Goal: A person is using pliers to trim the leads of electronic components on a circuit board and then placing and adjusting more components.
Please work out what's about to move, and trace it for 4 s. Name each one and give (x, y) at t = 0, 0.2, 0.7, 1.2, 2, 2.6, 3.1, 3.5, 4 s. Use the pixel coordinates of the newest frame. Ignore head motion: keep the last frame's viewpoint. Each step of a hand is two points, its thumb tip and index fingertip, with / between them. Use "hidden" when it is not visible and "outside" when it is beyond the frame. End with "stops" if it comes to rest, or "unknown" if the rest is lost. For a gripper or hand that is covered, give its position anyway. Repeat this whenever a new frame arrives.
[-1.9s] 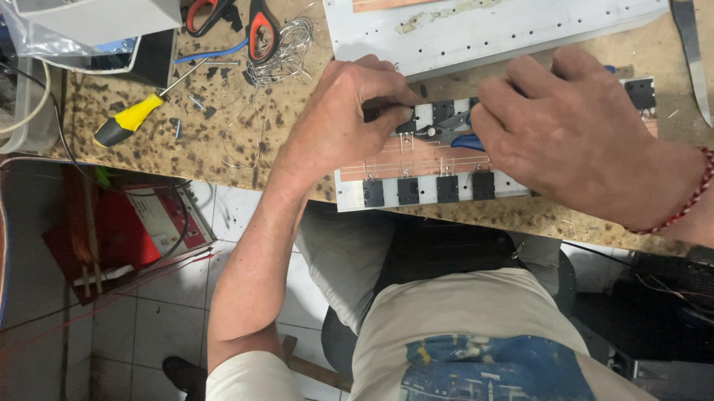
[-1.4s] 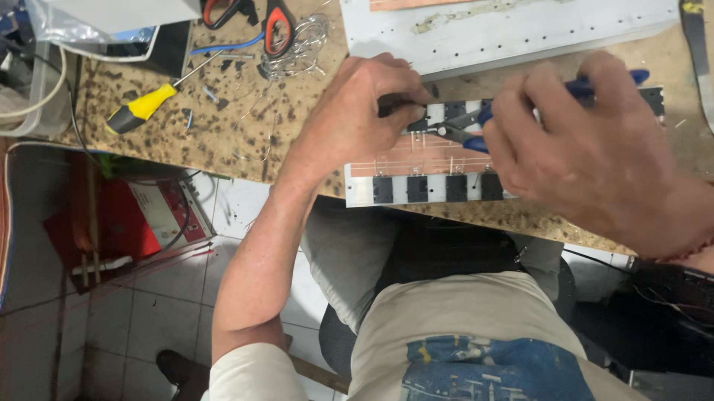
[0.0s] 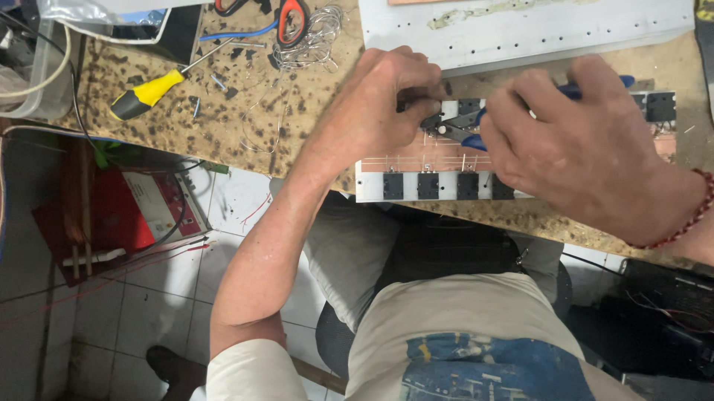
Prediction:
blue-handled cutting pliers: (480, 124) (484, 122) (489, 121) (475, 121) (456, 127) (456, 125) (457, 121) (440, 123) (439, 124)
left hand: (433, 107)/(435, 109) (435, 104)/(438, 110) (438, 104)/(449, 105) (404, 90)/(417, 87) (403, 110)/(404, 106) stops
right hand: (503, 100)/(539, 142) (524, 89)/(539, 136) (510, 97)/(541, 129) (498, 96)/(537, 119) (472, 107)/(492, 110) (482, 99)/(507, 138) (469, 106)/(500, 99) (449, 120)/(471, 93) (446, 137)/(460, 93)

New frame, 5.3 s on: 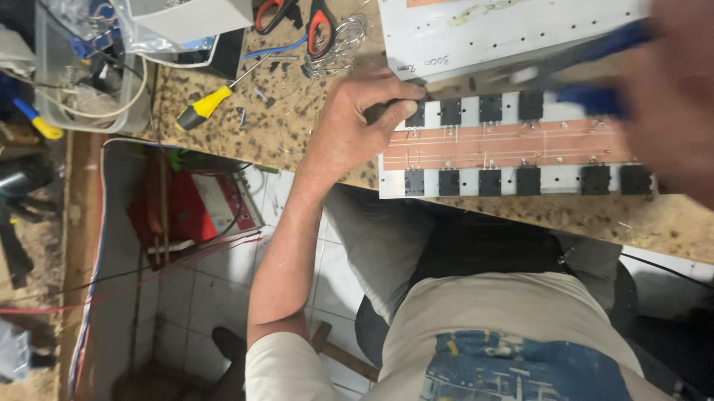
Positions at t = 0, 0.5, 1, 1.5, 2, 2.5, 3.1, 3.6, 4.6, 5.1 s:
blue-handled cutting pliers: (575, 76) (661, 135) outside outside outside outside outside outside outside outside
long copper circuit board with black transistors: (549, 143) (571, 130) (548, 142) (552, 141) (551, 141) (560, 136) (563, 137) (564, 134) (566, 132) (540, 142)
left hand: (413, 102)/(425, 97) (412, 126)/(426, 90) (424, 133)/(422, 93) (441, 203)/(400, 139) (480, 194)/(434, 139) (482, 192)/(439, 133) (479, 194)/(420, 133) (493, 196)/(426, 137) (445, 186)/(392, 139) (436, 196)/(382, 152)

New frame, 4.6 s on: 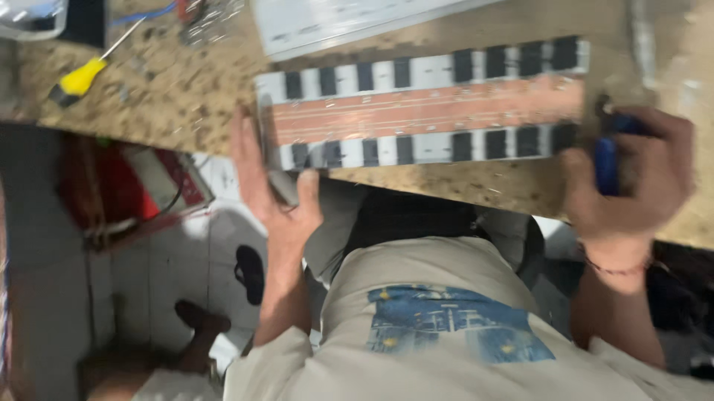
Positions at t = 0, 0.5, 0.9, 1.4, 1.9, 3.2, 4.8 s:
blue-handled cutting pliers: (612, 145) (625, 150) (635, 154) (648, 159) (597, 142) (588, 149) (592, 177)
long copper circuit board with black transistors: (422, 110) (397, 121) (398, 122) (414, 114) (412, 113) (452, 106) (425, 118)
left hand: (311, 168)/(245, 123) (316, 175)/(250, 134) (308, 174)/(252, 138) (318, 174)/(269, 136) (321, 170)/(270, 130) (536, 130)/(574, 46) (293, 162)/(239, 82)

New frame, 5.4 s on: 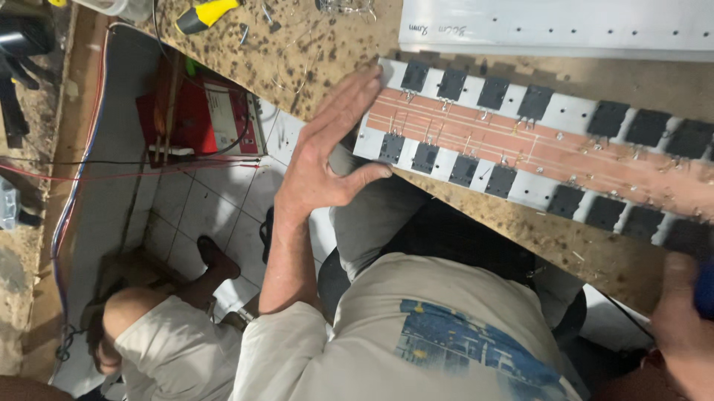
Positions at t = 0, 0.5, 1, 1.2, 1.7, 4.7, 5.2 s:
blue-handled cutting pliers: (705, 284) outside outside outside outside hidden hidden
long copper circuit board with black transistors: (535, 149) (544, 148) (560, 152) (560, 156) (561, 157) (552, 144) (544, 149)
left hand: (395, 174)/(376, 86) (402, 163)/(388, 81) (423, 172)/(425, 40) (427, 179)/(440, 43) (412, 177)/(428, 44) (409, 147)/(429, 69) (415, 133)/(424, 69)
right hand: (682, 255)/(693, 273) (681, 259)/outside (683, 259)/(700, 240) (675, 268)/(697, 261) (669, 262)/(694, 251) unknown

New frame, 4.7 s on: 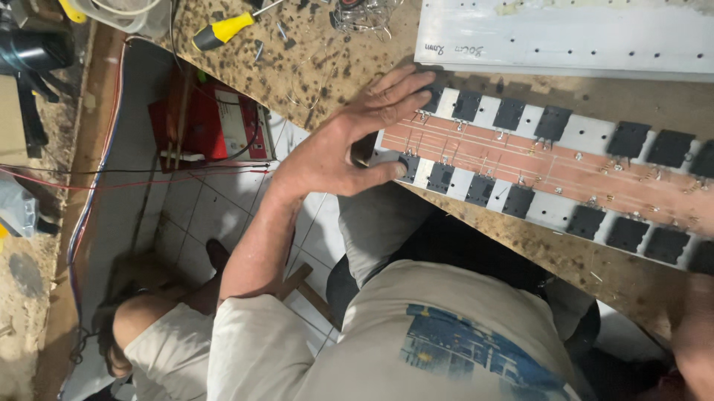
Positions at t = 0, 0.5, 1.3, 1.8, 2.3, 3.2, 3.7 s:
blue-handled cutting pliers: hidden hidden (707, 290) (709, 292) (710, 289) outside outside
long copper circuit board with black transistors: (549, 169) (543, 168) (542, 178) (561, 177) (562, 177) (537, 180) (553, 183)
left hand: (408, 168)/(428, 94) (414, 155)/(423, 94) (393, 203)/(400, 92) (417, 200)/(428, 83) (413, 195)/(421, 76) (408, 198)/(419, 83) (409, 197)/(415, 79)

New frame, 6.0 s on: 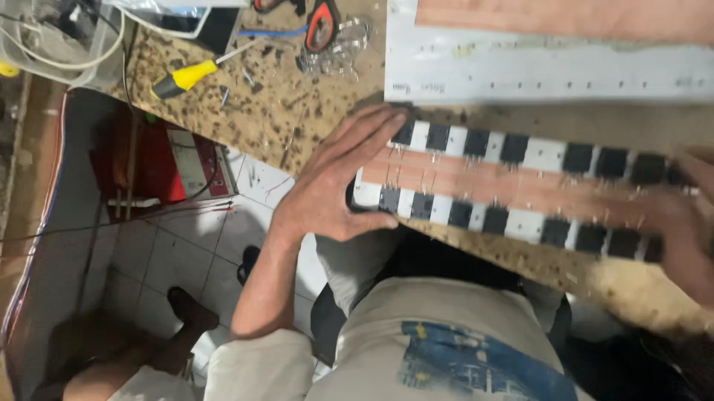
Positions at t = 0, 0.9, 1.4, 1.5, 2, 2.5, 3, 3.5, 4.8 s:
long copper circuit board with black transistors: (524, 187) (510, 189) (518, 189) (517, 188) (519, 192) (525, 189) (521, 194) (533, 193) (558, 191)
left hand: (399, 225)/(399, 121) (392, 218)/(399, 131) (396, 220)/(403, 132) (396, 220)/(403, 133) (400, 221)/(409, 134) (402, 225)/(410, 135) (402, 238)/(406, 138) (413, 229)/(414, 133) (315, 246)/(290, 226)
right hand: (678, 203)/(680, 161) (434, 147)/(429, 122) (479, 159)/(471, 119) (472, 157)/(465, 123) (515, 133)/(494, 106) (516, 158)/(508, 133) (543, 170)/(532, 129) (657, 263)/outside (677, 314)/(699, 305)

